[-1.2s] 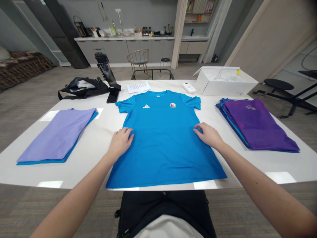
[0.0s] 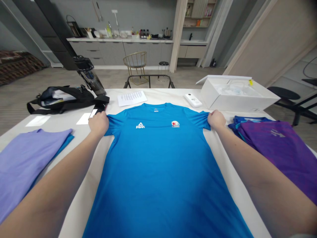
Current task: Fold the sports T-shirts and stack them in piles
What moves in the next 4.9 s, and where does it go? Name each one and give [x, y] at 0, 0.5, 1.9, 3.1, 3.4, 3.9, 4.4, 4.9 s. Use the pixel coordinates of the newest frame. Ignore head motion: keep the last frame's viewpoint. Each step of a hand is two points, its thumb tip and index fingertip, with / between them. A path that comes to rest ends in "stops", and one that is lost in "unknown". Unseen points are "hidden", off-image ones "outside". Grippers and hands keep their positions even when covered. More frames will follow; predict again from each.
bright blue sports T-shirt: [159, 161] [159, 158] [160, 158] [161, 165] [161, 168] [163, 174] [165, 180] [164, 164]
left hand: [106, 117]/[105, 117] [135, 107]/[134, 106] [130, 119]/[119, 114] [147, 161]/[146, 146] [151, 178]/[147, 158] unknown
right hand: [210, 114]/[211, 115] [176, 106]/[177, 104] [182, 116]/[186, 110] [173, 154]/[174, 141] [177, 170]/[176, 152] unknown

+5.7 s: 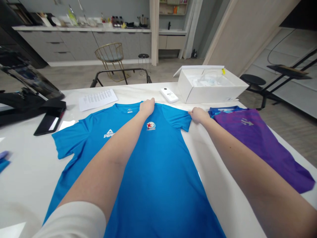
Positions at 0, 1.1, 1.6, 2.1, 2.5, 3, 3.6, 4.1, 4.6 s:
bright blue sports T-shirt: [144, 165] [139, 166] [133, 167] [132, 163] [134, 162] [130, 169] [119, 180] [112, 188] [104, 207]
left hand: [154, 103]/[153, 102] [146, 96]/[145, 96] [133, 126]/[126, 125] [122, 114]/[121, 117] [114, 111]/[113, 107] [128, 140]/[131, 133] [146, 197]/[150, 181] [168, 230]/[173, 214] outside
right hand: [188, 112]/[192, 113] [133, 101]/[143, 106] [145, 108]/[140, 106] [148, 100]/[150, 100] [147, 103]/[148, 99] [140, 136]/[143, 134] [163, 186]/[166, 179] [186, 234]/[182, 223] outside

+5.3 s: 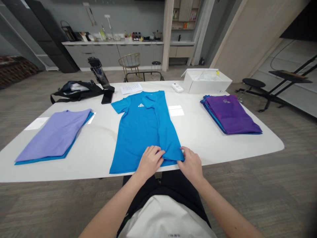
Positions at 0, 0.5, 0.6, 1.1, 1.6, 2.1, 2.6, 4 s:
bright blue sports T-shirt: [145, 128] [145, 128] [145, 128] [146, 127] [146, 127] [148, 124] [148, 122] [144, 124]
left hand: [161, 156]/[164, 153] [156, 160]/[157, 159] [155, 161]/[157, 161] [157, 144]/[157, 146] [147, 105]/[147, 104] [146, 97]/[142, 97] [142, 93]/[141, 94] [115, 103]/[113, 105]
right hand: [183, 157]/[180, 150] [183, 160]/[176, 154] [183, 160]/[176, 155] [172, 138]/[172, 140] [165, 104]/[164, 105] [163, 93]/[163, 92] [164, 90]/[164, 91] [132, 95]/[132, 96]

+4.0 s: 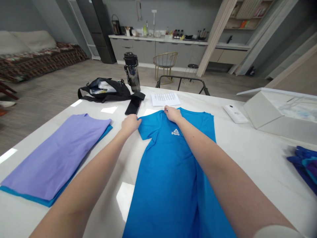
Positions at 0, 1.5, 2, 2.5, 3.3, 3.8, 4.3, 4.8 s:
bright blue sports T-shirt: [173, 162] [189, 169] [187, 165] [189, 166] [190, 177] [195, 180] [202, 189] [209, 204]
left hand: [141, 119]/[138, 121] [185, 103]/[184, 105] [185, 112]/[182, 108] [181, 112]/[179, 112] [195, 171]/[190, 164] [178, 198]/[177, 190] outside/[176, 226] outside
right hand: [166, 111]/[165, 111] [215, 117]/[213, 120] [207, 118]/[210, 117] [213, 122]/[212, 116] [198, 163]/[193, 159] [199, 175]/[192, 170] [193, 211]/[188, 205] outside

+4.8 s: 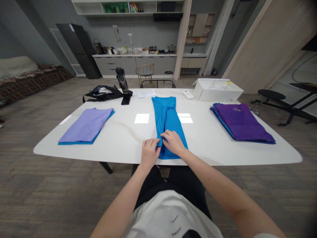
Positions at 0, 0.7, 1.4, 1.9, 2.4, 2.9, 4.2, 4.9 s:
left hand: [158, 145]/[160, 140] [158, 154]/[161, 149] [154, 161]/[155, 162] [161, 156]/[164, 153] [162, 139]/[164, 139] [160, 108]/[161, 108] [166, 106]/[166, 107] [172, 121]/[169, 119]
right hand: [163, 138]/[160, 137] [182, 149]/[176, 145] [178, 160]/[173, 158] [175, 159]/[174, 159] [174, 139]/[174, 141] [173, 107]/[174, 107] [171, 103]/[171, 104] [172, 113]/[172, 114]

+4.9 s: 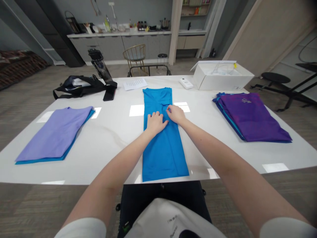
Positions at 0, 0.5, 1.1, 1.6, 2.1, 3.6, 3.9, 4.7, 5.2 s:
bright blue sports T-shirt: [161, 129] [162, 130] [162, 130] [161, 131] [161, 131] [160, 118] stops
left hand: [168, 121]/[163, 118] [167, 135]/[166, 134] [166, 149]/[167, 143] [160, 158]/[163, 151] [138, 172]/[148, 170] [154, 137]/[151, 131] [154, 138]/[155, 134] [158, 141]/[161, 134] [150, 138]/[148, 138]
right hand: [167, 110]/[167, 110] [166, 127]/[166, 128] [168, 132]/[171, 133] [171, 152]/[172, 150] [190, 169]/[184, 168] [173, 138]/[175, 133] [174, 139]/[175, 135] [170, 139]/[167, 136] [170, 137]/[170, 137]

